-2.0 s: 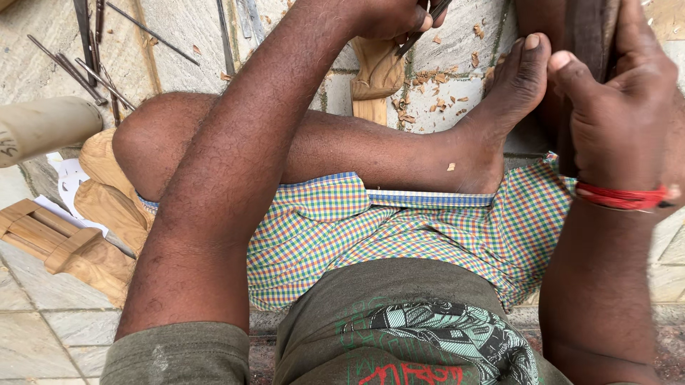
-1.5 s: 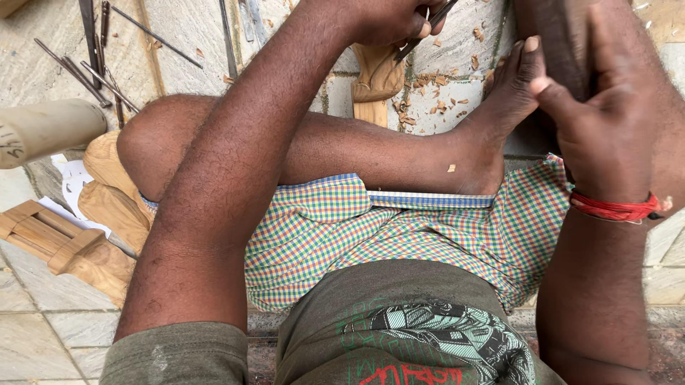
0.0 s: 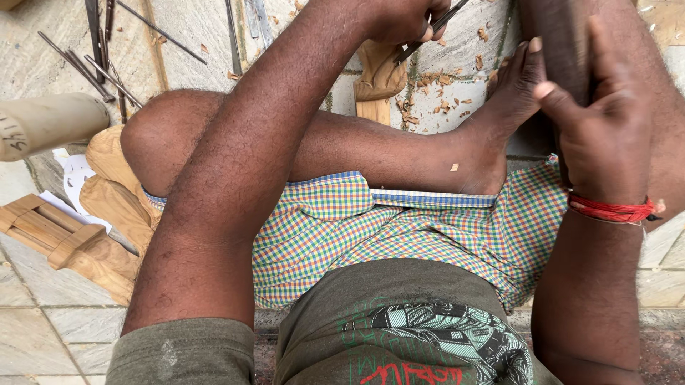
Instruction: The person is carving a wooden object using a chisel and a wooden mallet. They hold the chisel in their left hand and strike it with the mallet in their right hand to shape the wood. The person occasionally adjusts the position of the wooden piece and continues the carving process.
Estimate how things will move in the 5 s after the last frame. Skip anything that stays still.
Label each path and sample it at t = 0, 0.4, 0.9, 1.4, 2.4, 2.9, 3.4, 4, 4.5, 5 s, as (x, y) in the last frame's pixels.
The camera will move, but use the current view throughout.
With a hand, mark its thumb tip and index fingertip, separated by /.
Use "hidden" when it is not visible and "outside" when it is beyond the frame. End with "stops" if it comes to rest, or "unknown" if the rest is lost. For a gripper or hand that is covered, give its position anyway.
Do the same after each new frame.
dark wooden mallet stick: (562, 53) (571, 58) (567, 50) (550, 49) (568, 48) (548, 43) (544, 39) (539, 36) (577, 25) (578, 25)
narrow dark chisel: (432, 29) (429, 31) (432, 28) (433, 29) (427, 30) (425, 28) (424, 23) (426, 21) (416, 18) (403, 24)
left hand: (430, 32)/(438, 19) (430, 33)/(436, 22) (424, 31)/(432, 24) (432, 37)/(430, 30) (415, 32)/(422, 32) (421, 32)/(420, 28) (423, 32)/(418, 27) (414, 33)/(411, 30) (392, 31)/(406, 23) (396, 36)/(395, 24)
right hand: (532, 93)/(587, 21) (540, 86)/(591, 16) (537, 88)/(588, 14) (534, 87)/(590, 9) (531, 84)/(586, 5) (527, 89)/(576, 8) (529, 76)/outside (526, 67)/outside (535, 56)/(558, 24) (545, 51)/(561, 26)

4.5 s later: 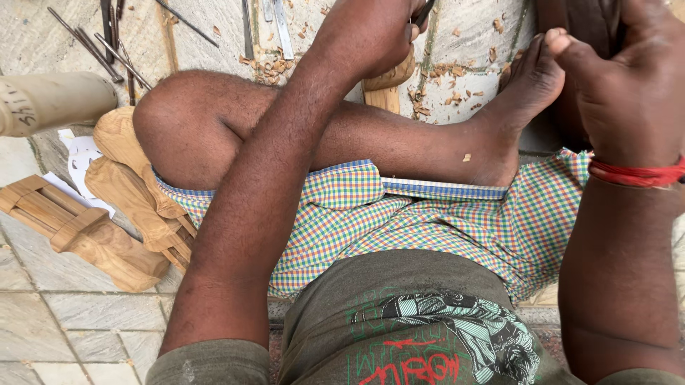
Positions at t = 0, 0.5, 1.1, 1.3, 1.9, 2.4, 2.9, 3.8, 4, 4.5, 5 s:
dark wooden mallet stick: (592, 24) (591, 24) (578, 25) (572, 26) (537, 26) (531, 21) (526, 77) (553, 31) (559, 25) stops
narrow dark chisel: (424, 13) (410, 19) (407, 20) (407, 20) (400, 20) (397, 16) (356, 25) outside outside outside outside
left hand: (399, 25)/(413, 17) (403, 31)/(403, 19) (401, 35)/(393, 20) (393, 30)/(393, 18) (389, 39)/(388, 34) (391, 49)/(387, 38) (369, 56)/(370, 42) (423, 1)/outside outside outside outside
right hand: (547, 55)/(572, 23) (557, 50)/(574, 25) (544, 55)/(563, 34) (543, 54)/(561, 42) (547, 61)/(554, 19) (559, 84)/(583, 4) (514, 117)/(538, 56) (518, 86)/(525, 77) (520, 84)/(527, 76) (519, 83)/(527, 75) (521, 79)/(528, 71)

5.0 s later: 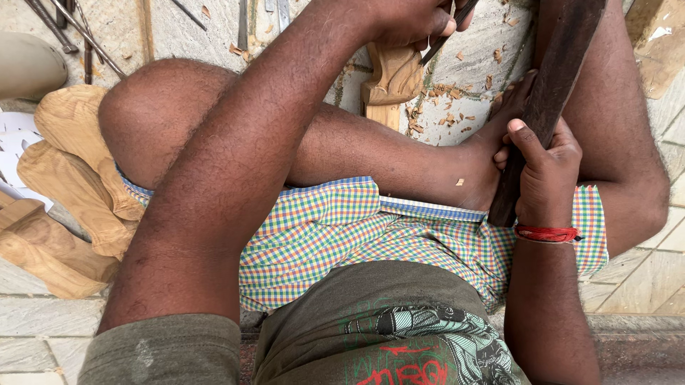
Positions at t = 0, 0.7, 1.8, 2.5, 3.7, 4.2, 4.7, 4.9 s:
dark wooden mallet stick: (553, 83) (566, 77) (601, 41) (599, 45) (603, 45) (618, 40) (606, 42) (589, 45)
left hand: (451, 24)/(444, 26) (457, 23)/(453, 26) (457, 33)/(450, 17) (451, 34)/(456, 14) (436, 43)/(449, 23) (438, 41)/(436, 28) (422, 43)/(434, 28) (418, 42)/(435, 28)
right hand: (515, 121)/(519, 114) (568, 100)/(562, 83) (569, 68)/(599, 9) (565, 73)/(598, 13) (570, 82)/(605, 15) (598, 84)/(597, 79) (580, 85)/(596, 70) (581, 79)/(593, 66)

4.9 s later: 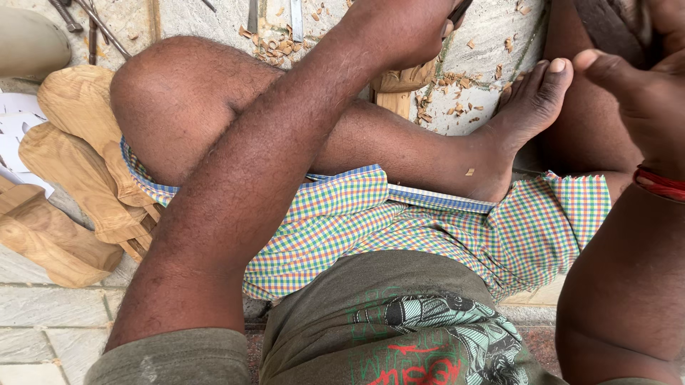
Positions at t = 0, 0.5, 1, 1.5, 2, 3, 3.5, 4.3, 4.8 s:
dark wooden mallet stick: (619, 27) (608, 31) (619, 23) (623, 21) (624, 20) (584, 27) (562, 28) (559, 73) (533, 100)
narrow dark chisel: (458, 13) (456, 14) (452, 16) (443, 18) (443, 19) (430, 21) (422, 22) (346, 10) outside
carved wooden paw-shaped leg: (401, 79) (401, 79) (401, 79) (401, 79) (401, 79) (401, 79) (401, 79) (401, 79) (452, 13)
left hand: (434, 22)/(453, 7) (437, 26)/(445, 11) (433, 28)/(441, 11) (424, 32)/(433, 14) (419, 32)/(428, 17) (411, 36)/(415, 11) (402, 40)/(405, 23) (415, 19)/(412, 14) (436, 48)/(379, 25)
right hand: (608, 64)/(621, 49) (606, 66)/(612, 70) (598, 60)/(611, 84) (594, 50)/(592, 63) (578, 66)/(591, 51) (568, 54)/(575, 19) (562, 68)/(574, 9) (546, 130)/(577, 70) (524, 121)/(541, 78)

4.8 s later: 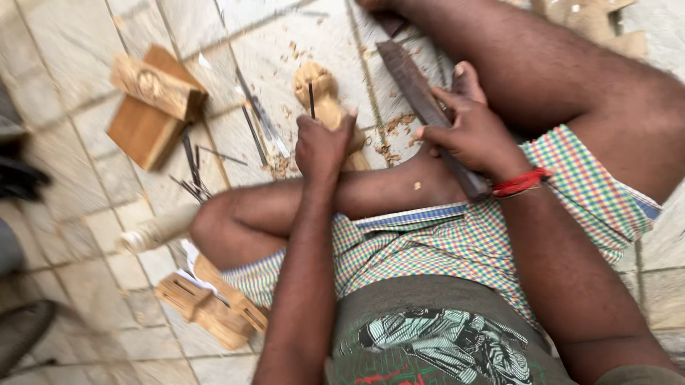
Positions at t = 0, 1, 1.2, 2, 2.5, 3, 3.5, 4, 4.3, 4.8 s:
dark wooden mallet stick: (428, 112) (427, 102) (433, 103) (427, 86) (428, 99) (430, 114) (417, 97) (409, 95) (416, 104) (414, 108)
narrow dark chisel: (311, 104) (305, 104) (318, 98) (270, 91) (277, 112) stops
carved wooden paw-shaped leg: (326, 105) (329, 104) (338, 109) (346, 103) (346, 103) (364, 113) (329, 105) stops
left hand: (351, 119)/(314, 127) (340, 120)/(320, 124) (340, 107)/(321, 126) (291, 112)/(280, 113) (307, 110)/(304, 119) (362, 161)/(340, 126) (288, 152)/(286, 146) (278, 138)/(272, 144) (255, 138)/(253, 134) (281, 130)/(264, 136)
right hand: (421, 133)/(433, 91) (422, 121)/(434, 77) (422, 120)/(434, 73) (431, 109)/(428, 63) (428, 122)/(432, 75) (427, 133)/(430, 92) (417, 123)/(422, 73) (410, 120)/(417, 72) (414, 124)/(421, 80) (414, 131)/(417, 85)

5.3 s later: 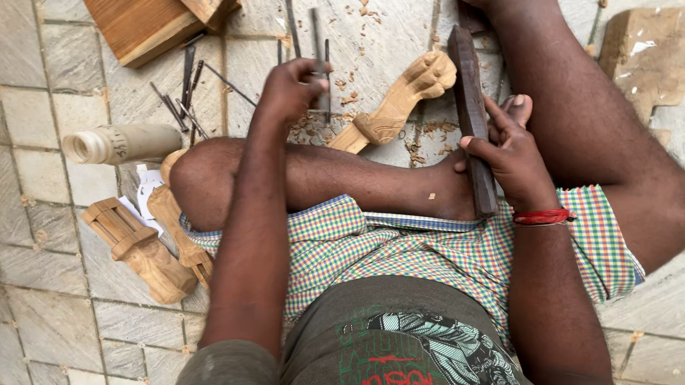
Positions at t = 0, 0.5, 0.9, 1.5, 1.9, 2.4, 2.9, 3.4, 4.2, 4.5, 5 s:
dark wooden mallet stick: (473, 120) (526, 154) (499, 164) (541, 157) (529, 154) (547, 159) (506, 152) (531, 155) (523, 163) (544, 169) (504, 162)
wide flat steel chisel: (318, 51) (450, 104) (456, 121) (458, 122) (458, 126) (461, 126) (451, 131) (450, 123) (447, 117) (453, 110) (447, 124)
left hand: (321, 86)/(326, 72) (419, 121)/(428, 113) (422, 129)/(428, 129) (424, 128)/(432, 128) (425, 127)/(432, 130) (424, 126)/(432, 127) (425, 125)/(430, 131) (419, 121)/(430, 125) (416, 118)/(425, 119) (430, 117)/(433, 115) (425, 117)/(431, 122)
right hand: (465, 143)/(482, 99) (501, 203)/(524, 152) (468, 216)/(516, 158) (481, 209)/(549, 169) (476, 204)/(544, 161) (486, 199)/(561, 167) (462, 198)/(529, 153) (478, 197)/(550, 162) (486, 201)/(551, 163) (497, 193)/(569, 165) (469, 196)/(539, 155)

